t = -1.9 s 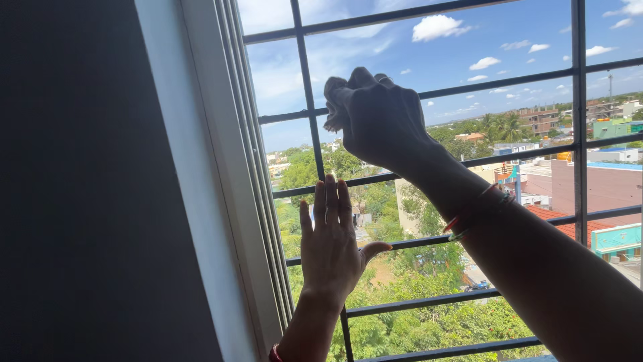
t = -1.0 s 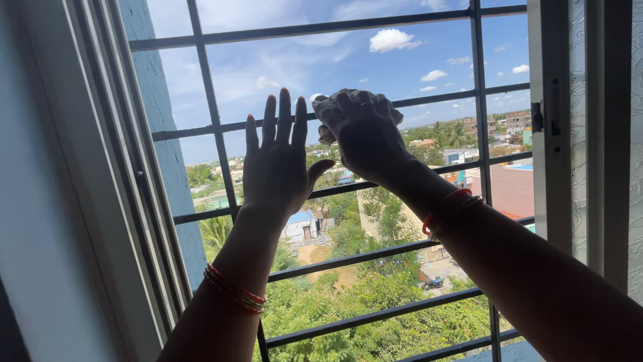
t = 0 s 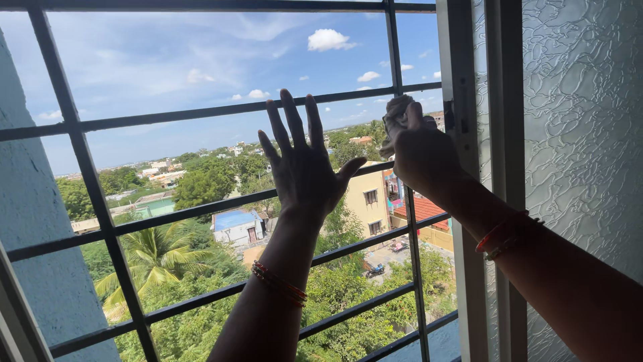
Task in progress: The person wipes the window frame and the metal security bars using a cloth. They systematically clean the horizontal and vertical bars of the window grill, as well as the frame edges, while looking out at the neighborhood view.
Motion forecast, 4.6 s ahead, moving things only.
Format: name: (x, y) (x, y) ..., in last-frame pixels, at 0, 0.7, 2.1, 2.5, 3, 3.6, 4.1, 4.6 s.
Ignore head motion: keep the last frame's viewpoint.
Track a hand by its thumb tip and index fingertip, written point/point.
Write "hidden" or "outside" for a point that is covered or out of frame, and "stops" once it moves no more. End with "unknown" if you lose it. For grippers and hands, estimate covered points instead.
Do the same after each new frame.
beige cleaning cloth: (399, 116) (398, 135) (413, 96) (417, 145) (421, 227) (417, 199) (393, 211) (406, 282)
left hand: (366, 163)/(309, 101) (371, 176)/(337, 128) (424, 219)/(387, 156) (428, 232)/(386, 157) (426, 248)/(392, 160) (404, 265)/(366, 180) (384, 285)/(346, 217) (352, 301)/(320, 225)
right hand: (403, 153)/(391, 126) (407, 172)/(393, 138) (419, 107)/(423, 86) (427, 151)/(424, 146) (421, 233)/(413, 211) (418, 207)/(408, 186) (399, 223)/(391, 196) (402, 282)/(386, 254)

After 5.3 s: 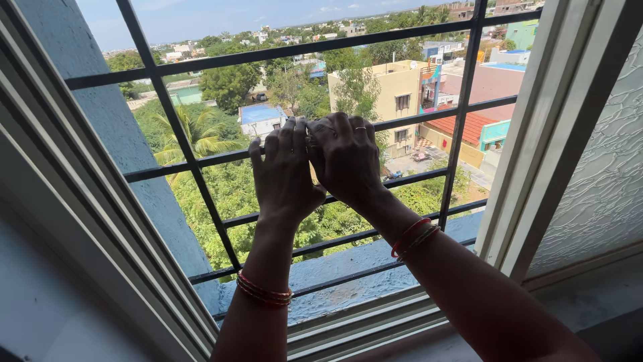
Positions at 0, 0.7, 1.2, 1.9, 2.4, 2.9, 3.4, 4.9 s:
beige cleaning cloth: (312, 135) (379, 121) (242, 135) (383, 119) (299, 133) (393, 182) (323, 197) (325, 251)
left hand: (322, 180)/(298, 120) (265, 196)/(230, 143) (254, 194)/(224, 144) (269, 193)/(234, 145) (296, 190)/(280, 132) (271, 262)/(239, 217) (314, 244)/(305, 203) (320, 293)/(310, 255)
right hand: (308, 143)/(311, 124) (381, 108)/(381, 102) (236, 154)/(237, 144) (382, 121)/(385, 123) (301, 145)/(297, 136) (399, 192)/(385, 181) (313, 219)/(316, 205) (320, 270)/(317, 254)

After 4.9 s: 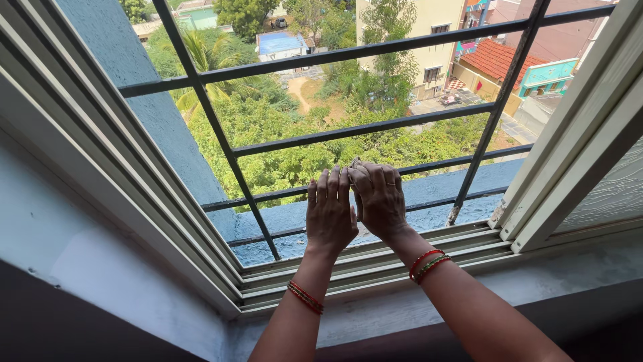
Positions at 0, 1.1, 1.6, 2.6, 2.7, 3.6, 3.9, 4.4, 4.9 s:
beige cleaning cloth: (360, 166) (390, 203) (342, 220) (387, 217) (403, 228) (411, 233) (421, 240) (479, 233) (439, 236)
left hand: (350, 208)/(343, 171) (323, 252)/(315, 213) (336, 252)/(317, 212) (375, 258)/(353, 209) (375, 252)/(351, 209) (387, 254)/(385, 232) (388, 255)/(384, 235) (389, 254)/(387, 234) (367, 263)/(357, 241)
right hand: (353, 184)/(351, 168) (373, 211)/(375, 198) (346, 231)/(336, 214) (402, 228)/(392, 205) (405, 235)/(397, 220) (401, 249)/(405, 237) (432, 244)/(425, 237) (456, 242)/(450, 232) (423, 244)/(429, 232)

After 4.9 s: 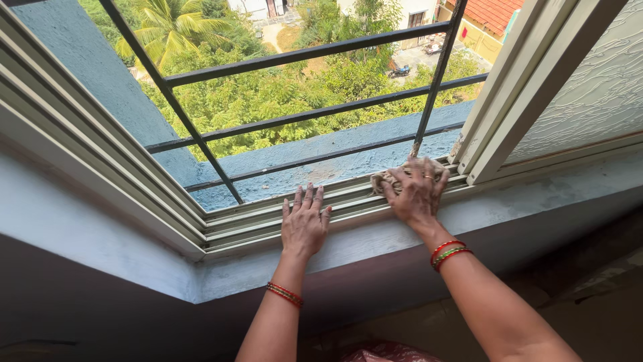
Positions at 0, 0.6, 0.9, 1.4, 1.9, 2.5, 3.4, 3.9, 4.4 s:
beige cleaning cloth: (402, 177) (378, 189) (306, 205) (371, 194) (213, 237) (379, 192) (402, 180) (367, 185) (450, 210)
left hand: (329, 207)/(320, 187) (265, 238)/(253, 215) (269, 239)/(257, 217) (260, 261)/(223, 230) (241, 283)/(189, 239) (266, 268)/(233, 227) (339, 246)/(314, 207) (339, 239)/(310, 204) (332, 233)/(310, 202)
right hand: (385, 186)/(392, 174) (346, 202)/(358, 190) (290, 220)/(288, 202) (367, 200)/(368, 180) (213, 262)/(204, 237) (379, 201)/(379, 187) (400, 184)/(401, 167) (373, 190)/(365, 177) (456, 213)/(457, 195)

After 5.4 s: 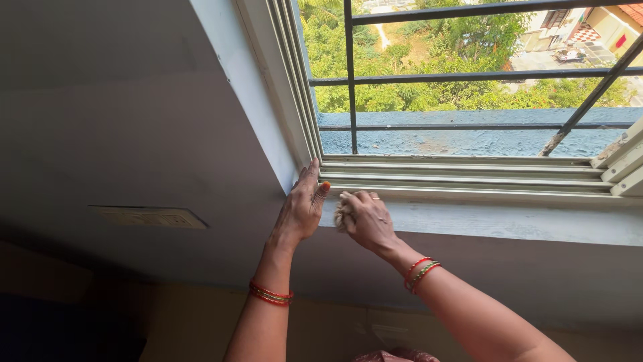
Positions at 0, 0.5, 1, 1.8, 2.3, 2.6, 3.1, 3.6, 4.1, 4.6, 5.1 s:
beige cleaning cloth: (344, 214) (327, 213) (294, 77) (276, 7) (325, 86) outside (317, 58) outside outside outside outside
left hand: (329, 183)/(314, 158) (320, 179)/(311, 154) (336, 179)/(293, 120) (343, 141)/(283, 63) (349, 70)/outside (341, 58)/outside outside outside outside outside outside
right hand: (347, 214)/(345, 196) (324, 215)/(320, 213) (305, 99)/(300, 78) (285, 20)/outside (327, 109)/(312, 94) outside (316, 66)/(306, 57) outside outside outside outside

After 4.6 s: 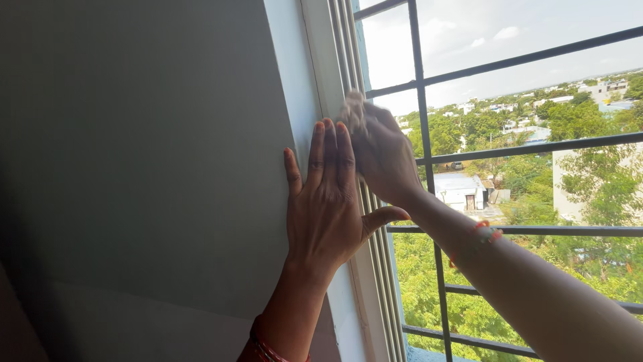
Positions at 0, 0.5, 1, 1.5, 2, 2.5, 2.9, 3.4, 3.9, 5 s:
beige cleaning cloth: (354, 113) (370, 89) (376, 114) (393, 80) (463, 131) (500, 187) (503, 72) outside outside outside
left hand: (404, 221)/(337, 129) (411, 153)/(341, 93) (421, 205)/(354, 92) (436, 201)/(361, 100) (437, 201)/(369, 98) (438, 206)/(371, 100) (433, 198)/(368, 99) (486, 156)/(405, 86) (629, 128)/(577, 42) outside
right hand: (347, 133)/(343, 105) (377, 113)/(381, 102) (369, 158)/(371, 146) (401, 85)/(387, 76) (425, 118)/(417, 113) (470, 157)/(473, 163) (467, 83)/(452, 64) outside outside outside

